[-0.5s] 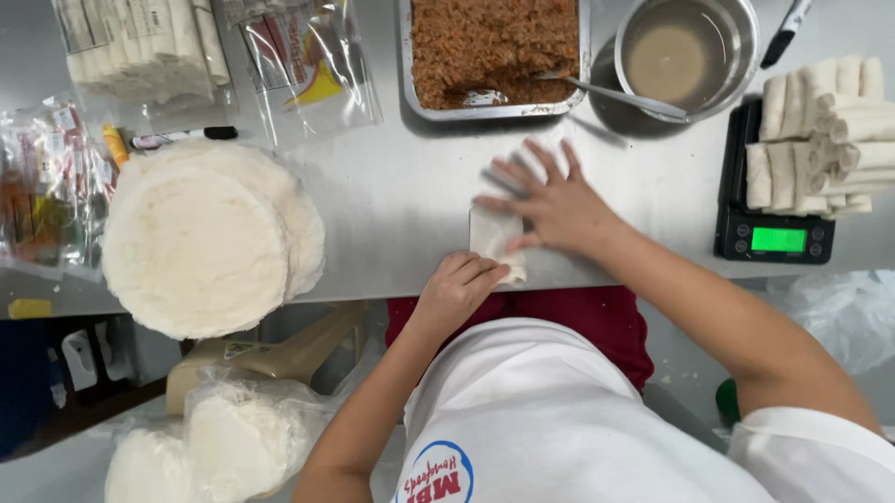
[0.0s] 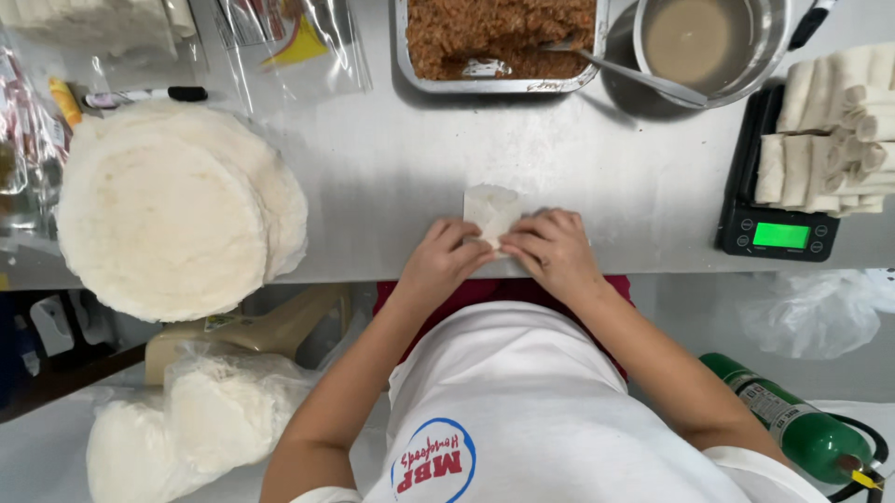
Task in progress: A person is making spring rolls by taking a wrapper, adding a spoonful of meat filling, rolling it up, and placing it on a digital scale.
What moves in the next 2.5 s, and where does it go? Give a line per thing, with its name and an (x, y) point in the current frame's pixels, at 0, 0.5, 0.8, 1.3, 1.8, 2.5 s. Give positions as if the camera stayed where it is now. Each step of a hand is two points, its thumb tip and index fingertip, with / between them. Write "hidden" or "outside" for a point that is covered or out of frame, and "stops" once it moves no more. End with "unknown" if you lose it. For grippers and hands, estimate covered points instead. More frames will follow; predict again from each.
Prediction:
white spring roll: (494, 226) (486, 222) (494, 214) (498, 198) (872, 127) (873, 65)
left hand: (491, 255)/(487, 248) (485, 221)/(476, 221) (481, 222)/(476, 210) (495, 215)/(490, 196) (495, 241)/(492, 233) (497, 231)/(496, 226)
right hand: (503, 252)/(503, 243) (493, 235)/(495, 223) (508, 222)/(506, 207) (511, 212)/(507, 194) (887, 156)/(885, 108) outside/(866, 50)

